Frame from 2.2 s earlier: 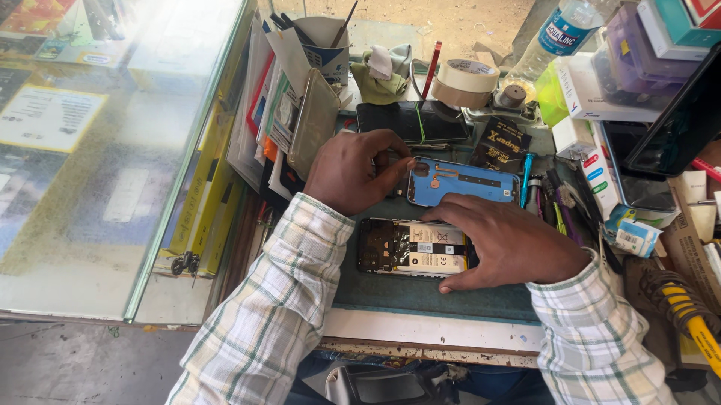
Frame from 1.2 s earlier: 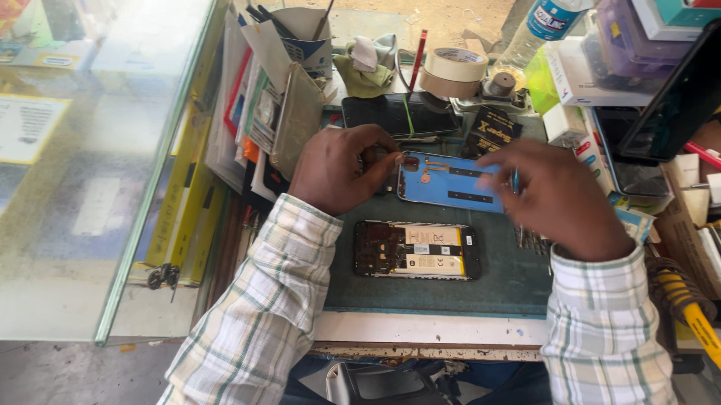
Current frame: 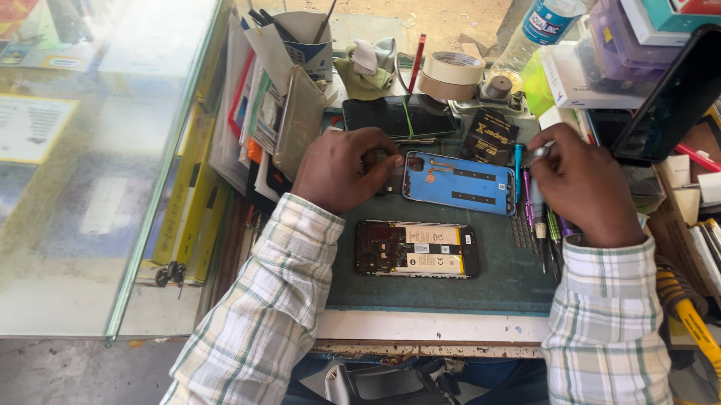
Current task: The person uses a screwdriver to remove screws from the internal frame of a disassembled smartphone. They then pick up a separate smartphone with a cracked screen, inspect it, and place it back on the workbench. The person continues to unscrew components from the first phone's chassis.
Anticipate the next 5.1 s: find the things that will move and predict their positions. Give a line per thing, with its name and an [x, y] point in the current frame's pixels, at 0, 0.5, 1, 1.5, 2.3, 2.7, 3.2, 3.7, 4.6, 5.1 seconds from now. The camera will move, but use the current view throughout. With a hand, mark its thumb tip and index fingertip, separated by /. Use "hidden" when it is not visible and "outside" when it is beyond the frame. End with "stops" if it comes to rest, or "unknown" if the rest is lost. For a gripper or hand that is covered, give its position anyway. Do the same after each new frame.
grey precision screwdriver: [537, 155] [460, 176] [401, 209] [403, 205] [411, 203] [407, 204] [401, 205] [401, 193] [398, 195] [394, 199]
left hand: [399, 162]/[392, 153] [394, 170]/[391, 158] [392, 173]/[389, 158] [389, 173]/[391, 158] [392, 171]/[388, 156] [386, 140]/[386, 132] [350, 109]/[357, 89] [361, 120]/[370, 99] [384, 174]/[384, 157] [382, 171]/[381, 155]
right hand: [537, 161]/[538, 148] [469, 164]/[461, 138] [407, 211]/[397, 183] [407, 204]/[397, 178] [401, 212]/[393, 186] [406, 213]/[390, 183] [392, 220]/[382, 183] [420, 216]/[380, 171] [397, 208]/[384, 163] [417, 207]/[380, 164]

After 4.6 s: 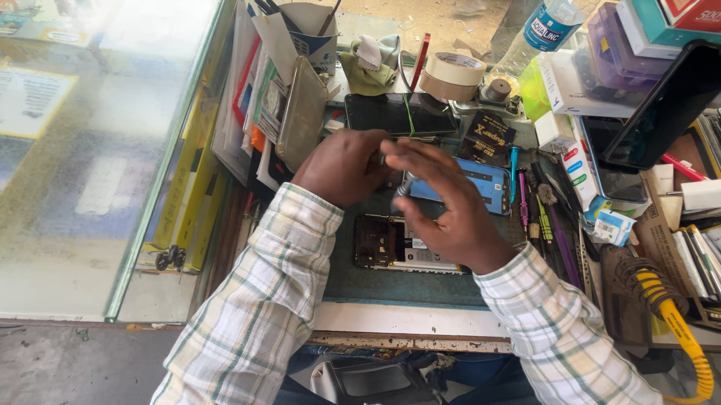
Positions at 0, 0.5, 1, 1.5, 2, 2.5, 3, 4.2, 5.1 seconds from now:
grey precision screwdriver: [403, 189] [400, 193] [404, 188] [446, 157] [519, 126] [518, 127] [401, 208] [403, 238] [395, 247]
left hand: [388, 170]/[389, 153] [386, 167]/[385, 151] [386, 175]/[383, 156] [403, 201]/[401, 191] [409, 180]/[411, 173] [424, 190]/[429, 180] [389, 152]/[392, 145] [389, 160]/[393, 152] [389, 166]/[393, 158]
right hand: [401, 203]/[391, 158] [420, 202]/[386, 158] [402, 213]/[395, 147] [432, 173]/[460, 106] [498, 127]/[562, 83] [497, 128]/[555, 83] [389, 232]/[384, 177] [385, 270]/[390, 226] [416, 254]/[365, 235]

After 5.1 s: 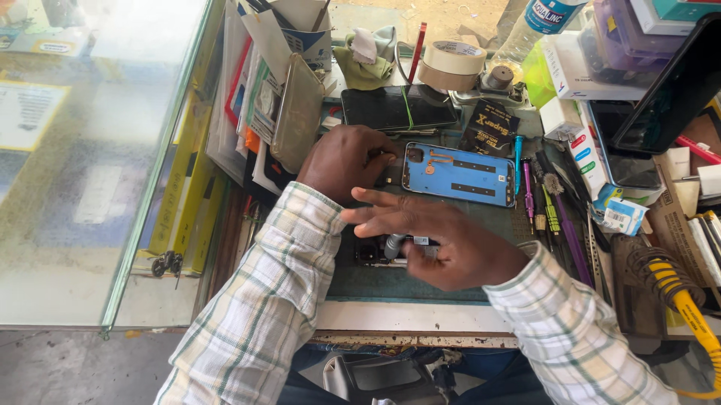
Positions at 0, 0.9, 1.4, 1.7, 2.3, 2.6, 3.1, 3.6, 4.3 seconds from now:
grey precision screwdriver: [393, 244] [396, 235] [393, 241] [397, 240] [402, 226] [450, 165] [465, 146] [441, 161] [390, 216]
left hand: [388, 161]/[392, 153] [390, 162]/[395, 154] [391, 162]/[397, 153] [390, 162]/[393, 154] [390, 163]/[395, 156] [394, 184]/[410, 177] [411, 189]/[414, 180] [396, 150]/[398, 146] [392, 149]/[391, 143]
right hand: [415, 251]/[362, 234] [400, 245]/[363, 216] [418, 243]/[358, 219] [413, 243]/[363, 220] [407, 246]/[381, 190] [438, 178]/[459, 109] [450, 158]/[481, 85] [425, 183]/[445, 118] [381, 237]/[377, 189]

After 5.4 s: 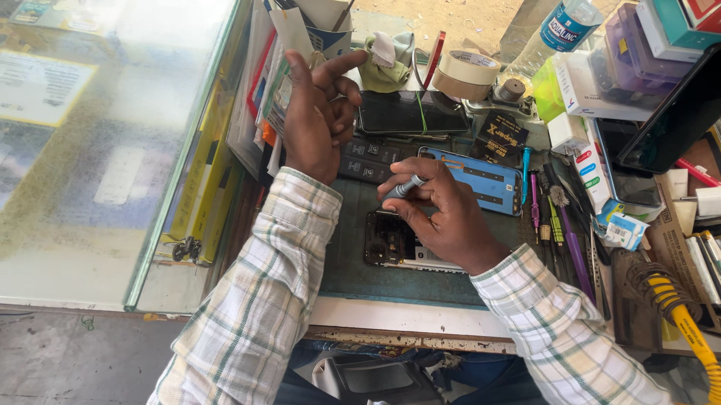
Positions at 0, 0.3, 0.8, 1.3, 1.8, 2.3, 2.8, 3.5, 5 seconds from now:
grey precision screwdriver: [402, 189] [400, 190] [378, 188] [382, 180] [384, 178] [383, 179] [382, 181] [381, 180] [468, 111]
left hand: [284, 56]/[363, 59] [289, 57]/[367, 62] [289, 57]/[373, 65] [301, 61]/[375, 76] [308, 62]/[378, 78] [306, 62]/[376, 78] [307, 62]/[378, 79] [312, 61]/[383, 80] [413, 155]/[418, 155]
right hand: [390, 204]/[397, 164] [383, 206]/[389, 170] [364, 203]/[352, 166] [392, 199]/[364, 149] [379, 201]/[363, 153] [378, 197]/[361, 154] [384, 195]/[362, 155] [375, 204]/[358, 144] [449, 115]/[494, 56]

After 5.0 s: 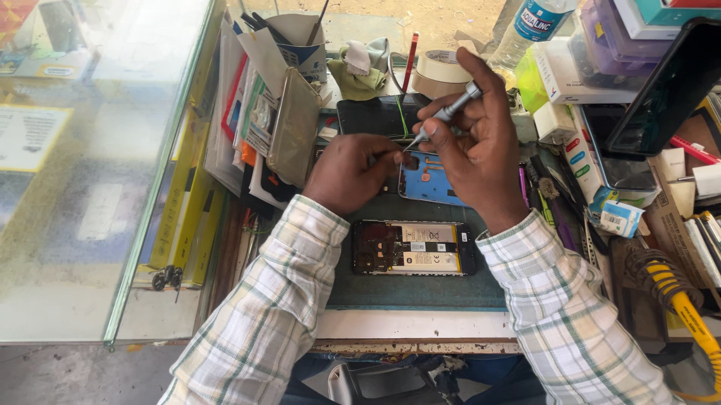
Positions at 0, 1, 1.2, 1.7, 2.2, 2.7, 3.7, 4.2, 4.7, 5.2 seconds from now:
grey precision screwdriver: [444, 115] [356, 233] [356, 232] [360, 240] [356, 250] [359, 244] [356, 244] [357, 244] [357, 246] [362, 229]
left hand: [397, 161]/[402, 160] [366, 112]/[383, 118] [365, 112]/[384, 119] [369, 113]/[386, 120] [373, 120]/[388, 123] [375, 119]/[390, 126] [379, 127]/[391, 130] stops
right hand: [426, 120]/[463, 58] [347, 266]/[330, 216] [348, 264]/[331, 214] [352, 273]/[337, 228] [356, 290]/[327, 239] [386, 247]/[325, 233] [387, 251]/[323, 229] [373, 255]/[329, 234] [365, 259]/[329, 240] [370, 247]/[330, 200]

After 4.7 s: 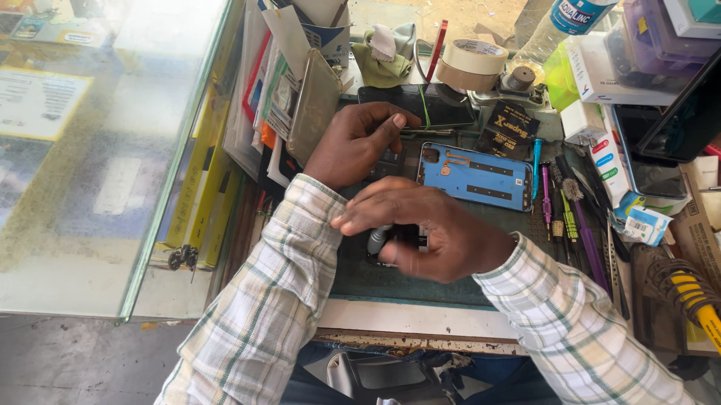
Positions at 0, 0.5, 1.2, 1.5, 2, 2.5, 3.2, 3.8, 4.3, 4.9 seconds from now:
grey precision screwdriver: [377, 239] [381, 221] [470, 114] [487, 101] [421, 176] [399, 193] [402, 175] [397, 180] [391, 192] [384, 198]
left hand: [405, 117]/[414, 123] [403, 119]/[414, 122] [422, 164]/[426, 161] [432, 175]/[434, 163] [401, 122]/[405, 123] [401, 116]/[407, 119] [346, 73]/[391, 86] [355, 74]/[401, 91] stops
right hand: [384, 252]/[351, 231] [387, 240]/[351, 189] [454, 129]/[489, 51] [469, 106]/[519, 40] [405, 197]/[404, 134] [382, 223]/[375, 171] [388, 197]/[387, 148] [385, 201]/[381, 153] [375, 220]/[373, 171] [365, 226]/[354, 176]

